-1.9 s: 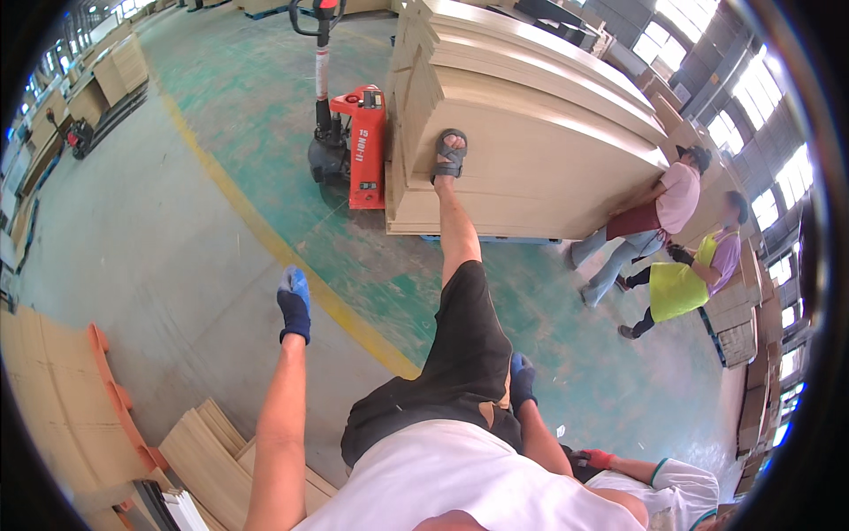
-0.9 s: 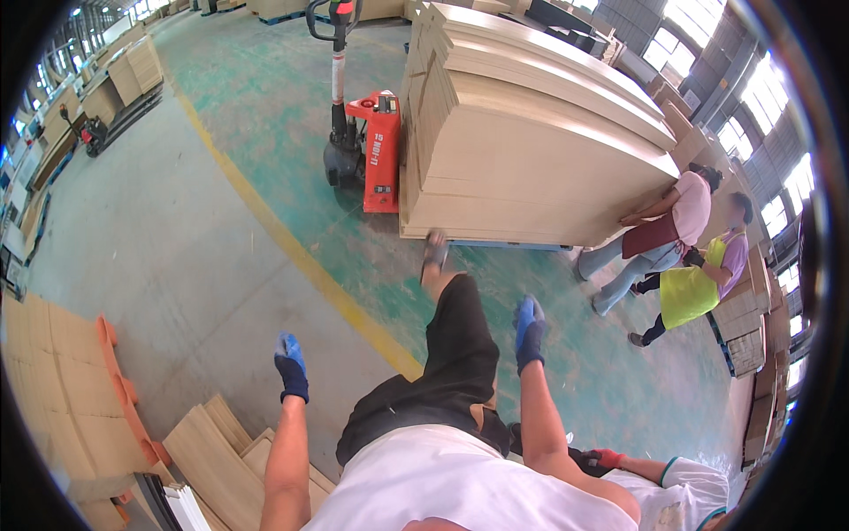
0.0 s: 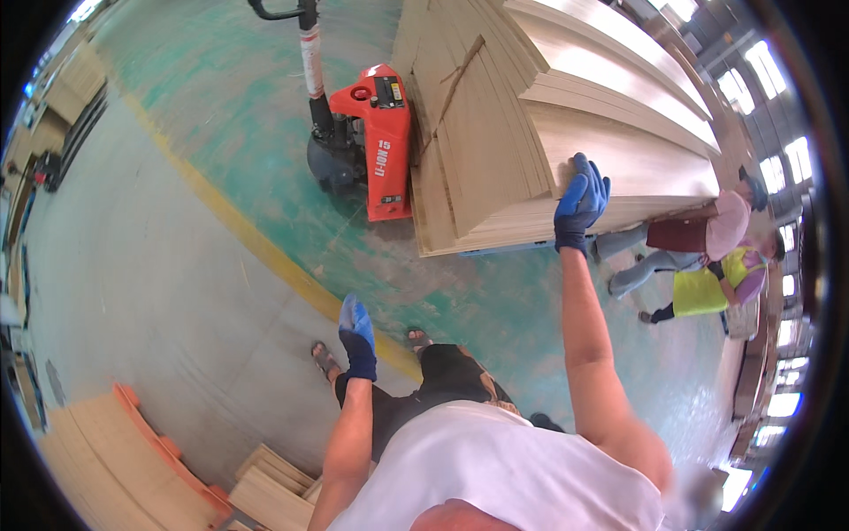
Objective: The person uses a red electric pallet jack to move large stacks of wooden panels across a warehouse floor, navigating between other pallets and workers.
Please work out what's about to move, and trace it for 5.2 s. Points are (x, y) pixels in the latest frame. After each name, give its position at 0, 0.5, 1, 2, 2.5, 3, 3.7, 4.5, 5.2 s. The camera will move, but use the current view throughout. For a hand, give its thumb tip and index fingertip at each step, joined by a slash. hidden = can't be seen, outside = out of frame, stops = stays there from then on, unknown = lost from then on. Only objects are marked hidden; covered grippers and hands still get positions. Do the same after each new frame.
red electric pallet jack: (365, 139) (365, 139) (365, 139) (371, 130) (365, 127) (388, 124) (383, 136) (384, 142) (387, 146)
left hand: (360, 304)/(355, 292) (247, 191)/(252, 182) (228, 25)/(229, 18) outside outside outside outside (249, 11)/(246, 18) (249, 13)/(246, 19)
right hand: (583, 175)/(579, 157) (602, 196)/(611, 203) (601, 215)/(613, 221) (587, 230)/(590, 235) (594, 250)/(600, 256) outside outside/(221, 14) (200, 37)/(202, 45) (203, 42)/(221, 46)

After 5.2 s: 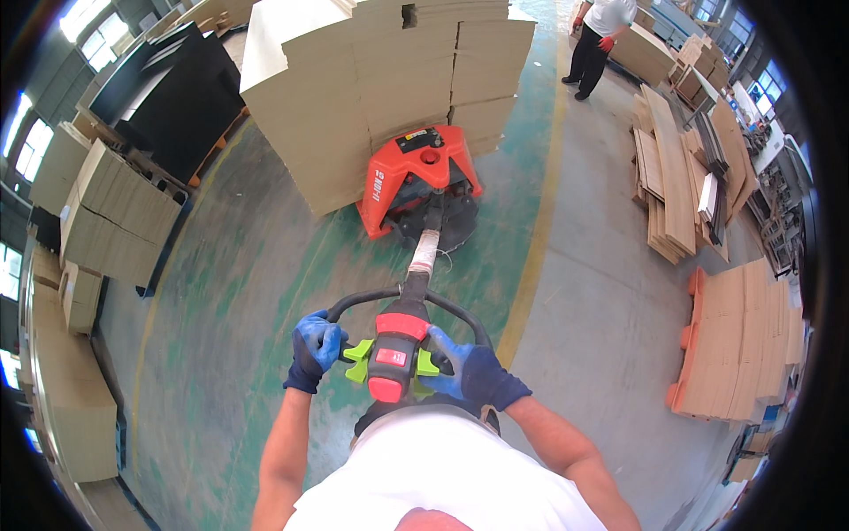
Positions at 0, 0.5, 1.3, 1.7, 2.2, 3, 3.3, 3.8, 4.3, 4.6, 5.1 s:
red electric pallet jack: (427, 189) (418, 183) (424, 181) (425, 175) (422, 166) (426, 144) (424, 132) (428, 117) (440, 99) (437, 93) (430, 82)
left hand: (336, 327)/(341, 338) (337, 328)/(343, 340) (334, 323)/(340, 334) (338, 314)/(342, 325) (343, 294)/(349, 306) (355, 270)/(362, 282) (368, 265)/(374, 276) (389, 242)/(396, 252) (400, 212)/(408, 222) (404, 198)/(412, 209) (416, 184)/(424, 194)
right hand: (426, 379)/(434, 326) (431, 372)/(430, 341) (429, 360)/(428, 340) (430, 348)/(429, 329) (437, 326)/(433, 307) (449, 289)/(444, 275) (463, 281)/(456, 266) (485, 249)/(475, 238) (495, 206)/(485, 202) (495, 191)/(486, 186) (504, 179)/(493, 174)

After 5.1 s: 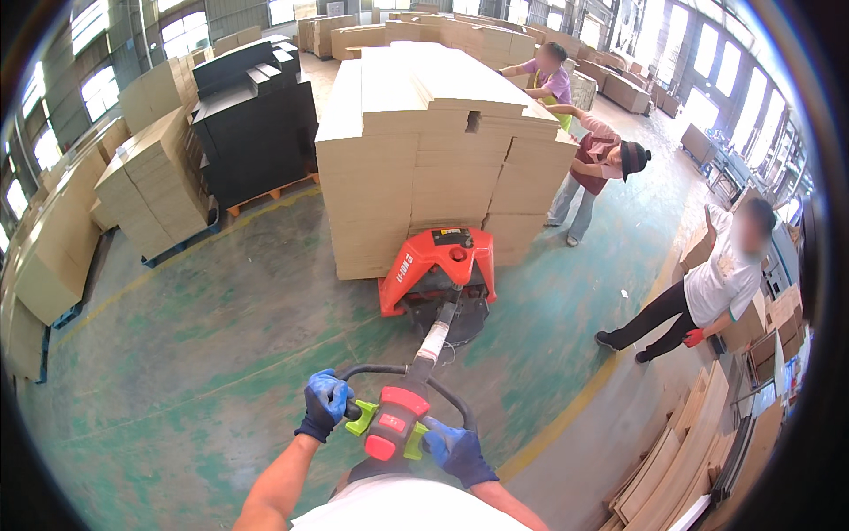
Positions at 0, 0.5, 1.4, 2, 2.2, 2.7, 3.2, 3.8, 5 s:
red electric pallet jack: (446, 276) (461, 263) (499, 256) (489, 249) (488, 242) (484, 234) (505, 235) (515, 225) (504, 204)
left hand: (343, 384)/(348, 395) (360, 375)/(366, 386) (382, 363)/(387, 375) (393, 365)/(400, 376) (403, 362)/(409, 373) (452, 356)/(457, 368) (509, 361)/(512, 371) (512, 353)/(515, 363) (477, 319)/(481, 331)
right hand: (426, 436)/(427, 420) (447, 422)/(447, 404) (474, 403)/(470, 390) (487, 400)/(483, 385) (498, 395)/(492, 380) (543, 365)/(530, 359) (588, 339)/(573, 339) (581, 342)/(567, 338) (552, 329)/(541, 319)

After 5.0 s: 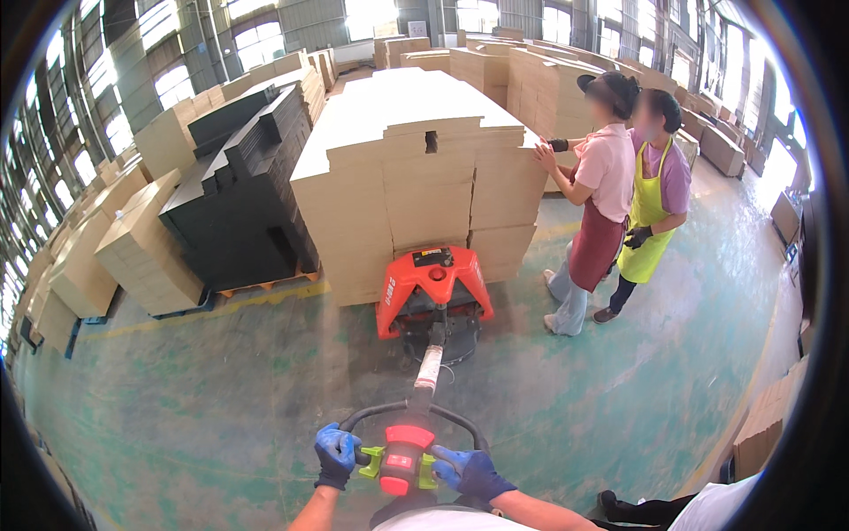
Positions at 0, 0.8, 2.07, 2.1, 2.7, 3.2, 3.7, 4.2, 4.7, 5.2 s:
red electric pallet jack: (435, 297) (434, 272) (429, 231) (428, 230) (423, 215) (419, 203) (421, 188) (431, 174) (431, 163) (430, 158)
left hand: (347, 435)/(356, 444) (418, 420)/(422, 430) (438, 348)/(440, 358) (438, 346)/(440, 356) (415, 318)/(423, 328) (408, 291)/(416, 302) (408, 278)/(415, 287) (388, 265)/(398, 274) (379, 236)/(388, 248) (390, 225)/(397, 233)
right hand: (438, 466)/(435, 449) (511, 416)/(504, 407) (526, 329)/(514, 328) (526, 327)/(514, 326) (506, 304)/(496, 306) (493, 284)/(486, 287) (487, 266)/(480, 267) (469, 260)/(465, 258) (453, 240)/(451, 237) (460, 225)/(456, 223)

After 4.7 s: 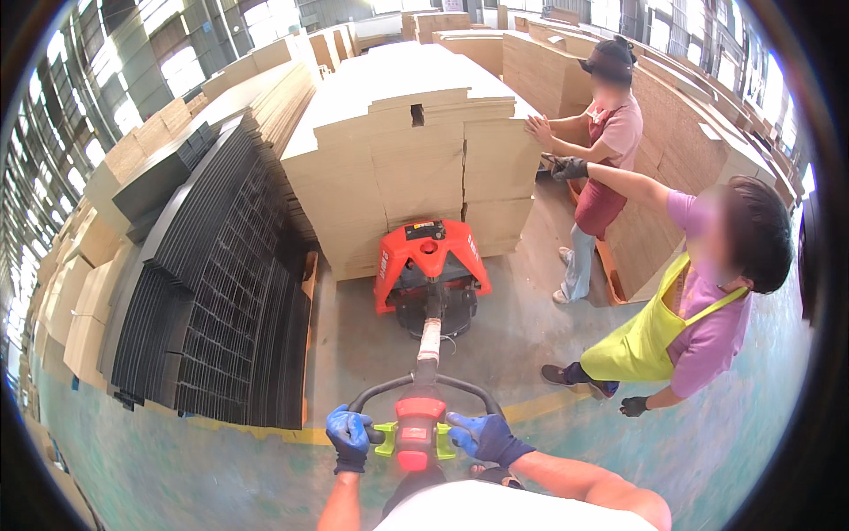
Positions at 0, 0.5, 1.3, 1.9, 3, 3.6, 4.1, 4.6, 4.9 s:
red electric pallet jack: (431, 272) (430, 249) (433, 214) (423, 189) (419, 161) (419, 151) (424, 140) (451, 110) (444, 108)
left hand: (355, 415)/(369, 422) (369, 387)/(379, 395) (378, 343)/(388, 352) (410, 290)/(417, 299) (432, 238)/(438, 244) (437, 222)/(440, 235) (439, 214)/(442, 226) (439, 164)/(437, 171) (419, 171)/(422, 181)
right hand: (452, 434)/(450, 415) (465, 400)/(461, 385) (468, 352)/(463, 340) (495, 284)/(486, 283) (507, 224)/(499, 230) (502, 205)/(496, 212) (501, 194)/(493, 196) (468, 171)/(461, 170) (470, 164)/(464, 159)

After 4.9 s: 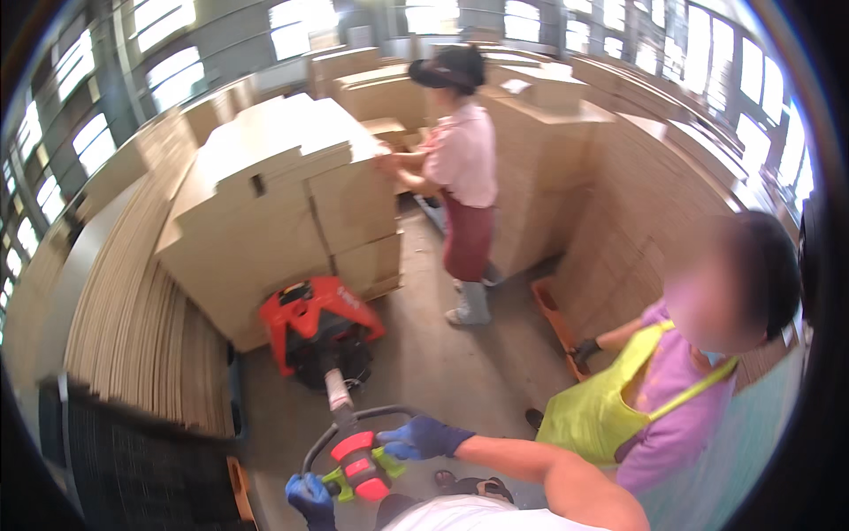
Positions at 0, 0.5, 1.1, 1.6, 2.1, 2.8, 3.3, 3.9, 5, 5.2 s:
red electric pallet jack: (322, 329) (300, 348) (324, 354) (298, 360) (286, 359) (293, 320) (284, 310) (280, 306) (273, 301) (274, 295)
left hand: (309, 476)/(318, 485) (315, 495)/(328, 498) (313, 489)/(325, 496) (315, 492)/(329, 493) (314, 486)/(328, 487) (288, 460)/(302, 464) (272, 449)/(286, 454) (266, 441)/(280, 446) (228, 418)/(240, 426) (224, 413)/(237, 421)
right hand: (390, 452)/(377, 438) (399, 463)/(384, 452) (385, 457)/(377, 449) (390, 465)/(378, 452) (392, 456)/(380, 444) (357, 440)/(350, 426) (337, 432)/(333, 418) (333, 424)/(329, 410) (272, 415)/(282, 408) (266, 409)/(278, 404)

